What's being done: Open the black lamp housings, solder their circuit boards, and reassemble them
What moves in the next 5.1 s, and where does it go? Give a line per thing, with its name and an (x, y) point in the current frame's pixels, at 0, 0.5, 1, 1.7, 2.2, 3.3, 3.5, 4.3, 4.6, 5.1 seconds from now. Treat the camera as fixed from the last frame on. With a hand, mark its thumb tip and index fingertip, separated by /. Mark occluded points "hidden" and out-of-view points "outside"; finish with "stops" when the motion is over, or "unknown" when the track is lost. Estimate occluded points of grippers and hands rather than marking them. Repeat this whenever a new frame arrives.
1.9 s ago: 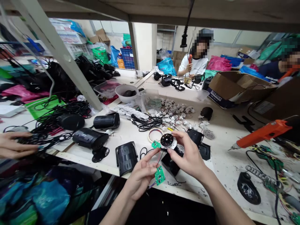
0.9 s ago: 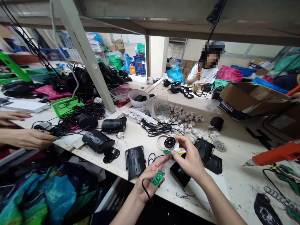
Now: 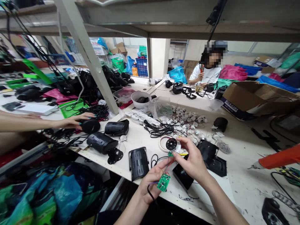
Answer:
round black LED board with white rim: (172, 144) (185, 156) (193, 171) stops
small square green circuit board: (171, 154) (170, 155) (172, 159) (195, 174) (210, 198) (204, 187) (201, 182) (204, 184) (203, 183) (262, 191)
rectangular green circuit board with cable: (164, 182) (176, 194) (184, 195) stops
left hand: (165, 173)/(173, 159) (175, 183)/(172, 161) (177, 182)/(173, 166) (201, 188)/(189, 182) (214, 205)/(209, 190) (207, 200)/(205, 189) (205, 195)/(201, 183) (210, 201)/(204, 185) (206, 200)/(202, 183) (252, 199)/(266, 195)
right hand: (177, 152)/(176, 140) (188, 163)/(189, 152) (215, 195)/(214, 181) outside unknown

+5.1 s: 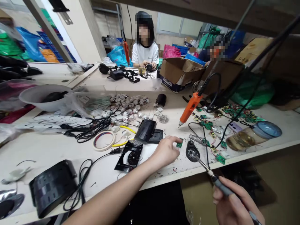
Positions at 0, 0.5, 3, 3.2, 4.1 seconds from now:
grey and black soldering iron: (225, 189) (253, 197) (164, 184) (162, 183) (157, 189)
left hand: (174, 153)/(182, 144) (192, 144)/(196, 135) unknown
right hand: (230, 194)/(222, 180) (264, 212)/(255, 194) (156, 178)/(153, 175) (155, 176)/(153, 172) (152, 174)/(148, 170)

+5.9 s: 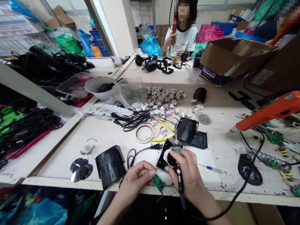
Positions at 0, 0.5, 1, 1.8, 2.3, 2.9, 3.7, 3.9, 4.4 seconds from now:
rectangular green circuit board with cable: (158, 182) (169, 178) (165, 173) (163, 169) (162, 170) (162, 171) (176, 185) stops
grey and black soldering iron: (180, 174) (191, 194) (187, 191) (178, 183) (178, 185) (177, 183) (196, 196) stops
left hand: (157, 171)/(154, 175) (160, 169)/(160, 172) (166, 221)/outside (160, 203)/(166, 213) (159, 205)/(164, 215) (160, 202)/(165, 213) (159, 188)/(162, 195) (159, 191)/(161, 195) (164, 191)/(165, 198)
right hand: (173, 165)/(171, 153) (175, 180)/(176, 171) (172, 175)/(172, 168) (168, 171)/(167, 166) (167, 173)/(165, 168) (168, 174)/(166, 170) (183, 188)/(185, 183) stops

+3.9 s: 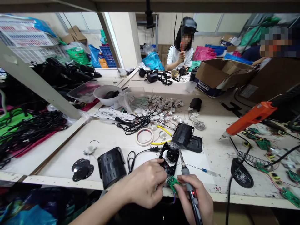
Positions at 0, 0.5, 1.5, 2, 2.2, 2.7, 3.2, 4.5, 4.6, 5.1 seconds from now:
rectangular green circuit board with cable: (173, 183) (174, 182) (174, 173) (173, 175) (173, 173) (175, 175) stops
grey and black soldering iron: (191, 193) (191, 191) (191, 180) (189, 180) (187, 180) (223, 203) (217, 207) (212, 210) (212, 209) (216, 198)
left hand: (157, 187)/(159, 190) (161, 188)/(163, 194) (166, 176)/(167, 182) (169, 178)/(165, 181) (168, 177)/(165, 180) (169, 177)/(166, 180) (170, 175)/(167, 178) stops
right hand: (179, 185)/(181, 179) (180, 185)/(180, 178) (181, 168)/(182, 163) (179, 170)/(179, 163) (178, 168)/(177, 162) (220, 208)/(203, 188) (206, 198)/(194, 190) (199, 207)/(189, 198) (202, 204)/(192, 195) (206, 194)/(200, 180)

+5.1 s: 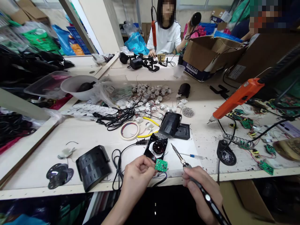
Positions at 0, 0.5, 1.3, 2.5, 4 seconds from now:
round black LED board with white rim: (157, 148) (157, 148) (157, 148) (155, 152) (157, 155)
rectangular green circuit board with cable: (161, 166) (163, 168) (151, 174) (144, 179) (152, 186)
grey and black soldering iron: (199, 186) (181, 177) (186, 180) (162, 164) (173, 177)
short thin red wire: hidden (153, 174) (145, 162) (146, 162) hidden
left hand: (154, 168)/(152, 170) (146, 174)/(144, 172) (144, 154)/(147, 157) (145, 155)/(146, 158) (150, 177)/(155, 180)
right hand: (190, 182)/(184, 171) (173, 167)/(168, 159) (177, 170)/(174, 162) (157, 160)/(155, 144) (168, 168)/(164, 162)

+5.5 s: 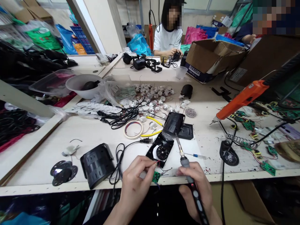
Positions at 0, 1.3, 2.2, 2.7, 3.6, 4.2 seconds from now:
grey and black soldering iron: (192, 186) (196, 204) (191, 215) (188, 210) (187, 207) (191, 216)
left hand: (154, 163)/(157, 166) (152, 163)/(156, 168) (154, 166)/(157, 170) (154, 167)/(157, 170) stops
right hand: (183, 186)/(180, 171) (188, 206)/(177, 191) (182, 212)/(173, 195) (177, 204)/(170, 189) (178, 203)/(170, 188) (183, 214)/(174, 198)

